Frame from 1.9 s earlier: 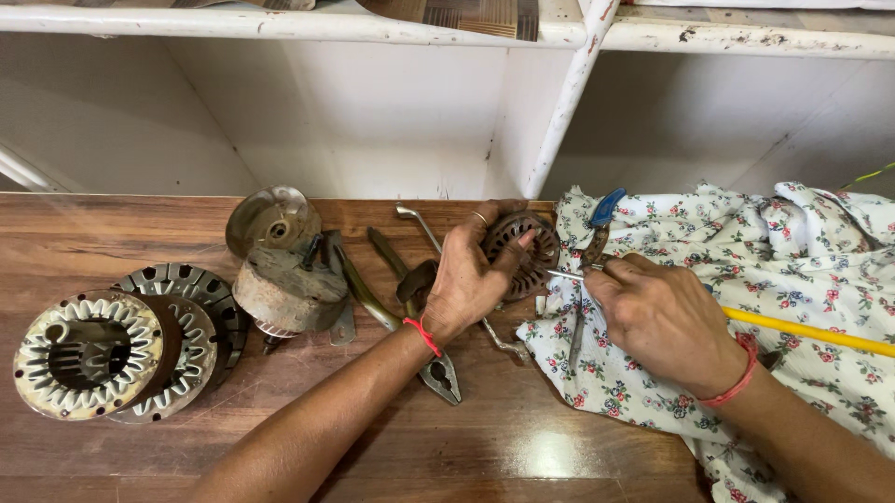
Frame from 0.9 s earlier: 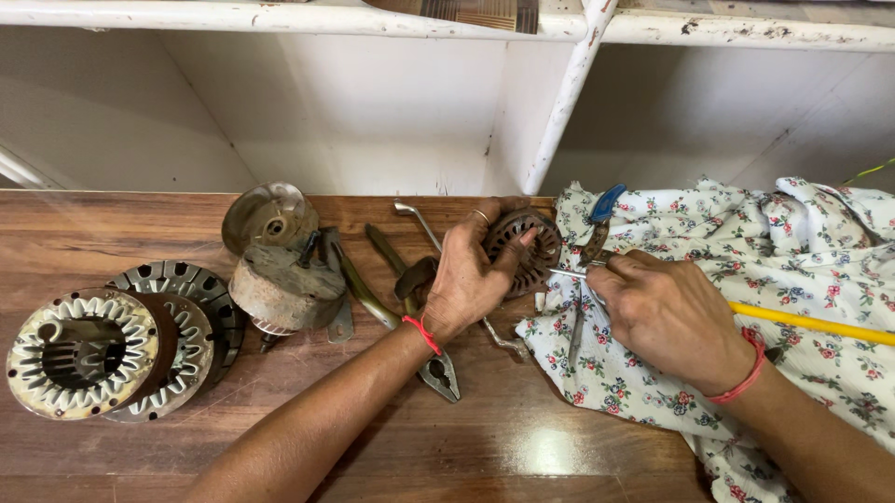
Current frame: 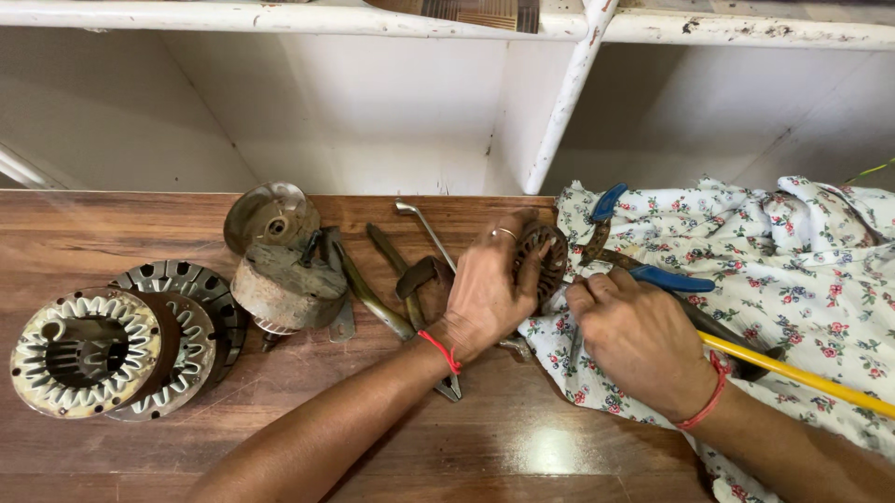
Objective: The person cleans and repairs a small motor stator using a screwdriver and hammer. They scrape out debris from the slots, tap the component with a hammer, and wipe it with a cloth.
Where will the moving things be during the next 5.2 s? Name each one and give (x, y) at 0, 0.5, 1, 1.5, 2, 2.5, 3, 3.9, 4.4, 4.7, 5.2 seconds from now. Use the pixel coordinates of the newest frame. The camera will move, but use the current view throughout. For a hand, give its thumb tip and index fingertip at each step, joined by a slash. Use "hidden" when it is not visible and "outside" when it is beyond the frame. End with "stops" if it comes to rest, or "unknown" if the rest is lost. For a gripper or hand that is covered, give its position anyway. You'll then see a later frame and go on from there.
small rusty motor stator: (541, 260) (531, 257) (516, 252) (513, 257) (512, 257) (512, 257) (513, 257) (532, 255) (510, 246) stops
long yellow screwdriver: (727, 348) (725, 342) (738, 326) (733, 331) (732, 329) (730, 330) (730, 331) (736, 326) (746, 326) (733, 320) (729, 319)
left hand: (540, 247)/(531, 212) (537, 245)/(524, 224) (522, 236)/(517, 219) (511, 228)/(508, 224) (512, 228)/(506, 230) (509, 229)/(507, 223) (516, 228)/(508, 223) (525, 252)/(515, 218) (516, 221)/(515, 203) stops
right hand: (595, 313)/(594, 297) (592, 323)/(586, 296) (615, 300)/(605, 283) (616, 305)/(608, 294) (612, 312)/(602, 291) (612, 307)/(605, 296) (610, 310)/(603, 298) (614, 307)/(602, 294) (621, 298)/(614, 289) (610, 294)/(599, 274) (613, 303)/(606, 290)

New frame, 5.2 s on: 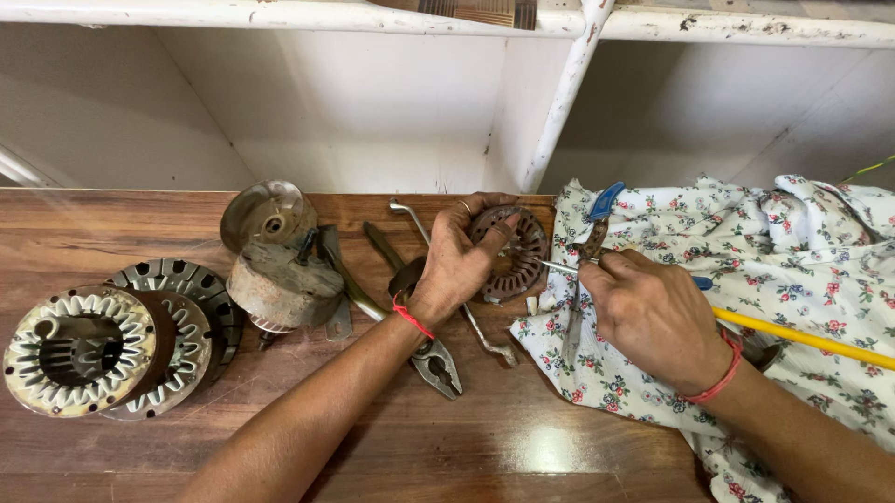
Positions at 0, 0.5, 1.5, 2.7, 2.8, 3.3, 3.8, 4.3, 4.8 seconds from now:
small rusty motor stator: (509, 250) (519, 254) (517, 254) (529, 259) (528, 257) (528, 259) (537, 259) (545, 246) (540, 242)
long yellow screwdriver: (730, 317) (726, 319) (732, 320) (735, 325) (734, 322) (739, 315) (730, 334) (734, 342) (758, 334)
left hand: (512, 224)/(512, 207) (536, 239)/(534, 213) (518, 232)/(514, 214) (525, 246)/(521, 214) (522, 242)/(519, 211) (527, 242)/(523, 212) (536, 249)/(526, 218) (548, 296)/(530, 260) (520, 269)/(502, 255)
right hand: (613, 301)/(606, 289) (603, 296)/(594, 284) (616, 299)/(615, 295) (615, 305)/(613, 295) (616, 300)/(615, 291) (627, 304)/(627, 299) (601, 304)/(597, 294) (611, 305)/(591, 281) (630, 283)/(615, 274)

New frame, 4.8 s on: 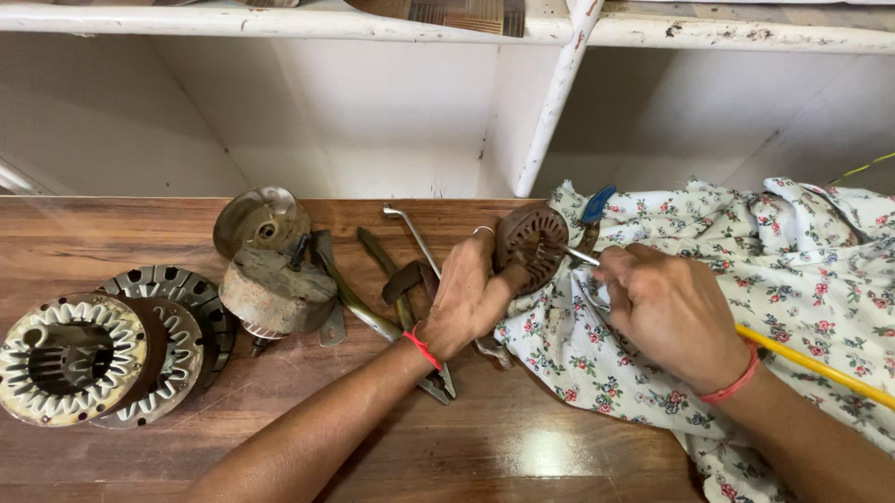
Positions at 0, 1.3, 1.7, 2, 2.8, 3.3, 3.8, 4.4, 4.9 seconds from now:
small rusty motor stator: (533, 247) (523, 255) (530, 258) (527, 266) (513, 254) stops
long yellow screwdriver: (748, 335) (723, 320) (720, 325) (721, 336) (721, 328) stops
left hand: (513, 274)/(495, 261) (509, 265)/(507, 238) (533, 265)/(510, 239) (529, 250)/(498, 233) (514, 240)/(495, 228) stops
right hand: (622, 287)/(607, 278) (599, 296)/(592, 278) (601, 306)/(593, 291) (604, 317)/(602, 307) (594, 305)/(584, 290) (595, 302)/(589, 292) (596, 301)/(590, 292) (601, 299)/(589, 289) (594, 301)/(590, 292)

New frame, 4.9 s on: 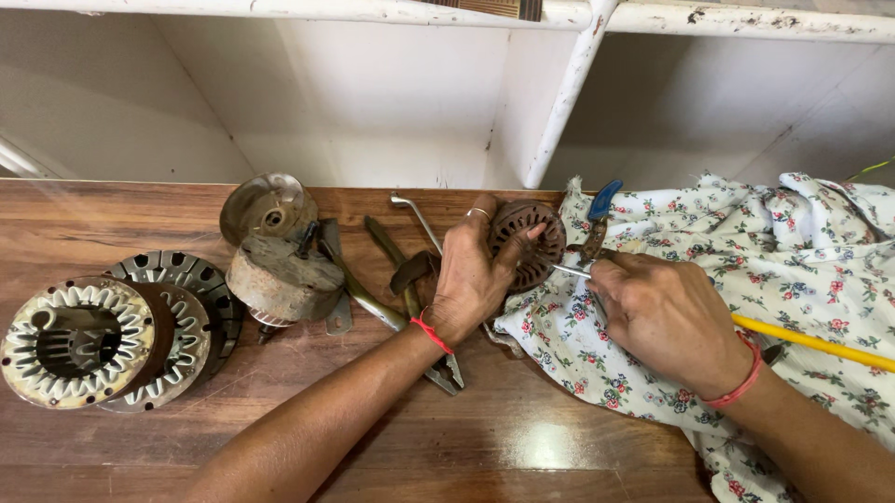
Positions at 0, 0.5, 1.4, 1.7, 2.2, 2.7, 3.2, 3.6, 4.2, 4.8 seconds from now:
long yellow screwdriver: (743, 321) (741, 322) (743, 321) (743, 321) (742, 322) (742, 322) (738, 334) (728, 342) (732, 334) (741, 316)
right hand: (607, 294)/(604, 285) (603, 294)/(604, 287) (605, 291)/(602, 284) (602, 293)/(603, 285) (604, 296)/(602, 286) (608, 292)/(604, 285) (613, 303)/(612, 300) (597, 314)/(594, 285) (616, 301)/(603, 292) (609, 286)/(600, 276)

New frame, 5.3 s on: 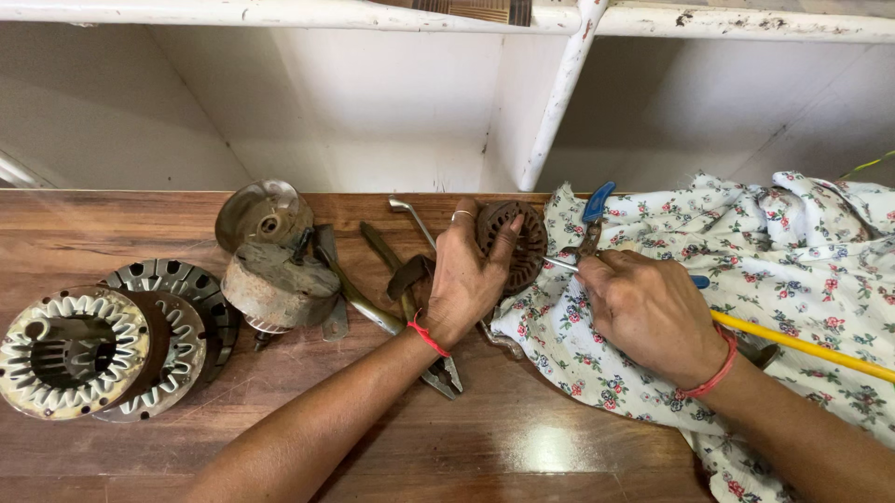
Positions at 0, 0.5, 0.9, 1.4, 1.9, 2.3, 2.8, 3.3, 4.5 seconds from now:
small rusty motor stator: (513, 246) (514, 246) (516, 248) (533, 256) (532, 253) (530, 252) (534, 254) (532, 251) (520, 248)
long yellow screwdriver: (729, 321) (728, 325) (725, 329) (720, 341) (739, 325) (740, 322) (742, 316) (726, 342) (749, 323)
left hand: (515, 224)/(494, 221) (516, 223)/(494, 220) (521, 224)/(497, 220) (539, 237)/(510, 230) (536, 237)/(509, 224) (534, 235)/(508, 221) (540, 239)/(513, 226) (538, 238)/(514, 231) (498, 198)/(504, 223)
right hand: (597, 289)/(592, 277) (599, 293)/(594, 280) (605, 304)/(598, 290) (592, 312)/(583, 291) (605, 297)/(602, 290) (622, 301)/(615, 299) (637, 308)/(615, 293) (585, 303)/(577, 283) (621, 294)/(612, 270)

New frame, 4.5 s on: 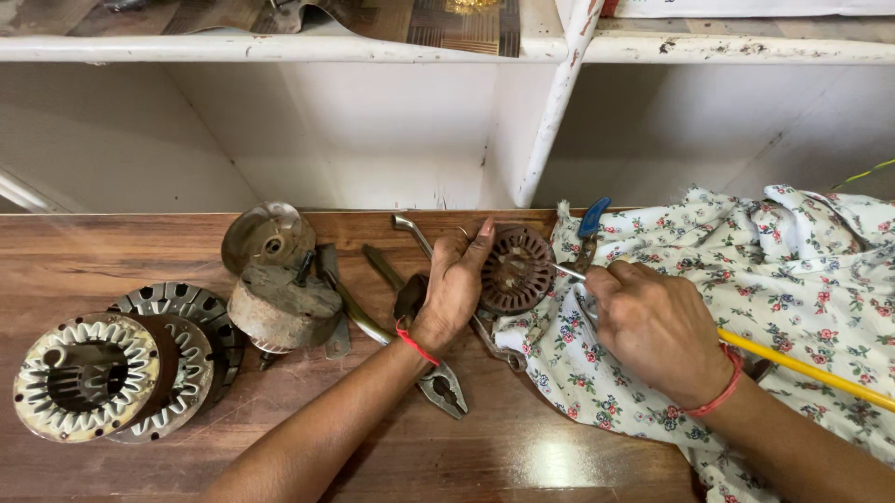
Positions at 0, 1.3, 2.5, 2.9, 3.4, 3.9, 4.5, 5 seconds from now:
long yellow screwdriver: (734, 340) (718, 301) (727, 308) (716, 356) (725, 311) (724, 311) (721, 315) (717, 325)
left hand: (492, 221)/(499, 244) (513, 237)/(519, 235) (528, 255)/(516, 220) (512, 233)/(518, 227) (513, 233)/(512, 227) (511, 236)/(508, 231) (512, 237)/(507, 235) (531, 251)/(524, 239)
right hand: (611, 312)/(603, 290) (599, 304)/(590, 290) (616, 298)/(582, 282) (577, 318)/(564, 300) (605, 305)/(586, 284) (603, 298)/(597, 284) (611, 307)/(598, 287) (593, 303)/(582, 289)

